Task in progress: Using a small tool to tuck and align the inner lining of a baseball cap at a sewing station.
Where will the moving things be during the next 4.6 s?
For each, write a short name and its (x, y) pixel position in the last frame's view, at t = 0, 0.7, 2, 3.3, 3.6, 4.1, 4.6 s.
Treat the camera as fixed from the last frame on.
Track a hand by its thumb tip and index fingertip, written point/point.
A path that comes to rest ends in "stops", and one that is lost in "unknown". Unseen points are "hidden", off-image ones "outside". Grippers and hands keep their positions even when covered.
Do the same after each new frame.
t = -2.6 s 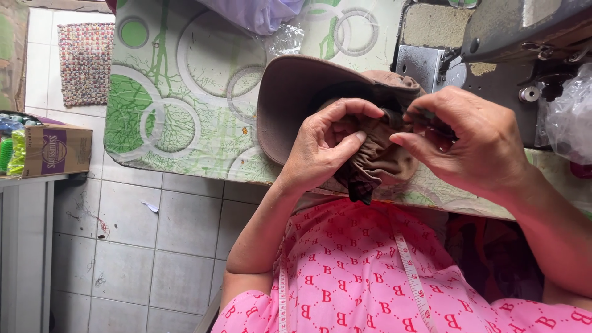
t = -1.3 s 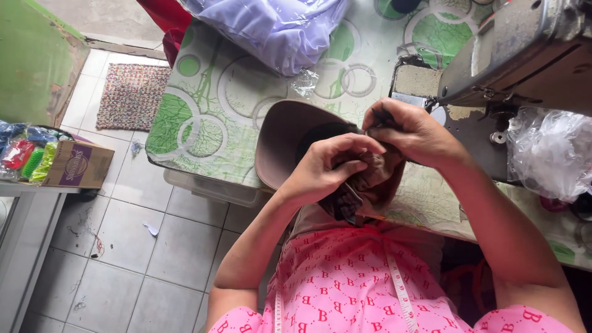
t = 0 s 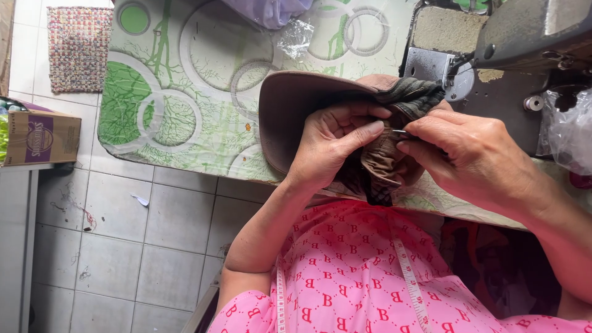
brown baseball cap: (347, 131) (320, 109) (321, 105) (326, 149) (278, 133) (276, 160) (275, 164)
small dark metal-tipped sewing tool: (410, 137) (381, 106) (370, 109) (385, 77) (377, 106) (354, 140) (363, 150)
left hand: (381, 126)/(387, 113) (353, 94)/(359, 84) (349, 93)/(354, 86) (329, 113)/(332, 102) (293, 120)/(303, 122) (267, 135)/(261, 145) (275, 138)/(271, 138)
right hand: (402, 148)/(405, 137) (374, 113)/(374, 102) (369, 113)/(365, 102) (363, 94)/(359, 90) (341, 131)/(341, 99) (313, 152)/(308, 100) (328, 157)/(319, 140)

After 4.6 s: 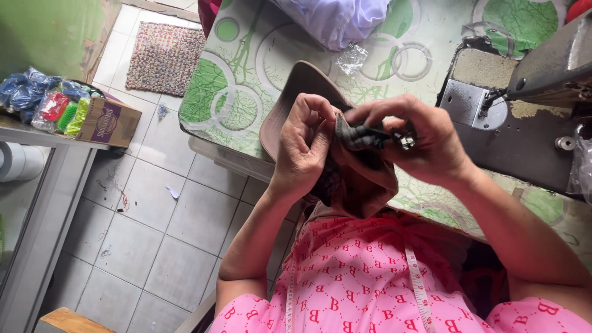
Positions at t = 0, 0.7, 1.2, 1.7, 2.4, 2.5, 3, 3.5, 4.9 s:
brown baseball cap: (329, 141) (371, 133) (378, 124) (403, 110) (402, 111) stops
small dark metal-tipped sewing tool: (405, 137) (446, 99) (420, 102) (456, 143) (441, 148) (441, 148) (434, 146) (446, 148) (445, 140)
left hand: (333, 121)/(331, 119) (358, 141)/(369, 139) (412, 155)/(426, 136) (422, 131)/(431, 119) (419, 132)/(430, 121) (419, 132)/(428, 120) (414, 132)/(424, 120) (416, 135)/(426, 126) (410, 137)/(422, 130)
right hand: (374, 140)/(370, 125) (426, 110)/(421, 116) (395, 112)/(398, 101) (446, 150)/(448, 133) (439, 153)/(434, 145) (438, 153)/(435, 145) (429, 147)/(429, 141) (433, 154)/(437, 145) (434, 147)/(439, 148)

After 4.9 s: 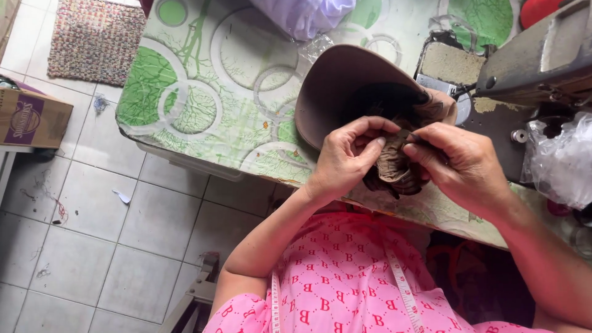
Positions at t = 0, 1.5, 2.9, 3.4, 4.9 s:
small dark metal-tipped sewing tool: (418, 142) (417, 150) (402, 150) (413, 149) (415, 146)

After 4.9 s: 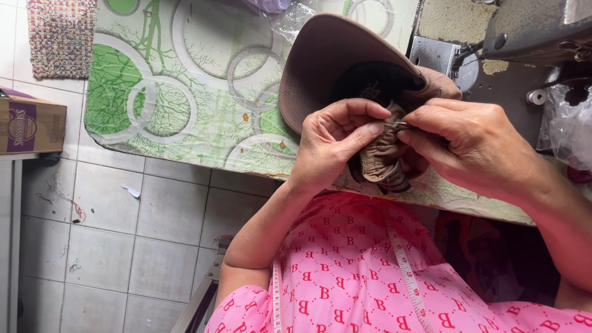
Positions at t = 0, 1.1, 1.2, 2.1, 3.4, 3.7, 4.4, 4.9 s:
small dark metal-tipped sewing tool: (411, 128) (414, 125) (414, 126) (446, 137) (420, 117) (418, 112) (403, 114) (412, 116)
left hand: (380, 126)/(385, 114) (379, 125)/(378, 116) (381, 127)/(378, 117) (389, 124)/(384, 111) (391, 119)/(390, 102) (389, 119)/(388, 101) (388, 120)/(385, 102) (391, 122)/(389, 105)
right hand: (404, 137)/(408, 134) (396, 134)/(400, 139) (397, 134)/(399, 141) (410, 131)/(415, 121) (414, 128)/(417, 119) (410, 123)/(414, 120) (403, 123)/(404, 119) (407, 125)/(411, 123)

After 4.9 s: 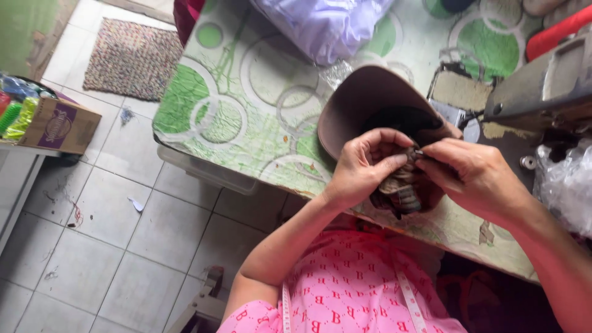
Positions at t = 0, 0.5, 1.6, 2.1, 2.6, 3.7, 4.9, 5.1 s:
brown baseball cap: (388, 139) (387, 141) (391, 137) (390, 136) (389, 138) (386, 131) (385, 124) (384, 124)
small dark metal-tipped sewing tool: (426, 157) (427, 160) (445, 172) (445, 171) (455, 171) (426, 154) (409, 151) (409, 149)
left hand: (409, 157)/(409, 144) (410, 161)/(410, 147) outside unknown
right hand: (421, 164)/(425, 163) (419, 164)/(422, 165) (428, 173)/(428, 166) (429, 172)/(428, 169) (439, 172)/(436, 172) (411, 155)/(416, 156) (411, 156)/(420, 159) (403, 154)/(406, 150)

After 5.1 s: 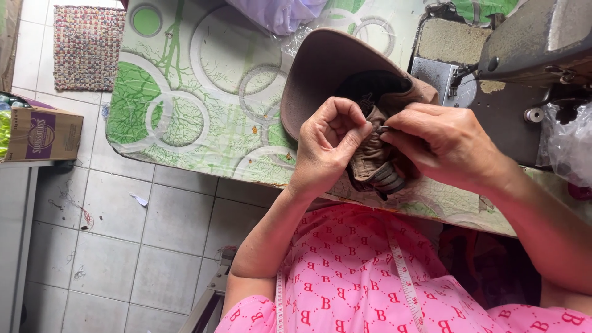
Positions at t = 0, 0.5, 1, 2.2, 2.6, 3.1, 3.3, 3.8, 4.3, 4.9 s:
brown baseball cap: (359, 105) (359, 109) (361, 112) (360, 113) (360, 114) (362, 115) (364, 115) (356, 153) (367, 170) (375, 176)
small dark metal-tipped sewing tool: (392, 130) (395, 134) (406, 135) (400, 135) (394, 137) (427, 133) (441, 132) (483, 127) (423, 74) (400, 131)
left hand: (372, 125)/(361, 122) (374, 130)/(365, 126) (374, 129)/(361, 128) (374, 131)/(359, 129) (373, 133)/(361, 132) (372, 129)/(374, 134) (378, 129)/(396, 131) (385, 124)/(395, 121) (362, 133)/(372, 113) (372, 145)/(378, 123)
right hand: (385, 137)/(389, 132) (387, 138)/(394, 137) (394, 141)/(400, 141) (390, 144)/(396, 139) (391, 143)/(399, 144) (397, 146)/(400, 141) (371, 200)/(370, 168) (438, 125)/(446, 117) (393, 83)/(396, 70) (389, 142)/(394, 137)

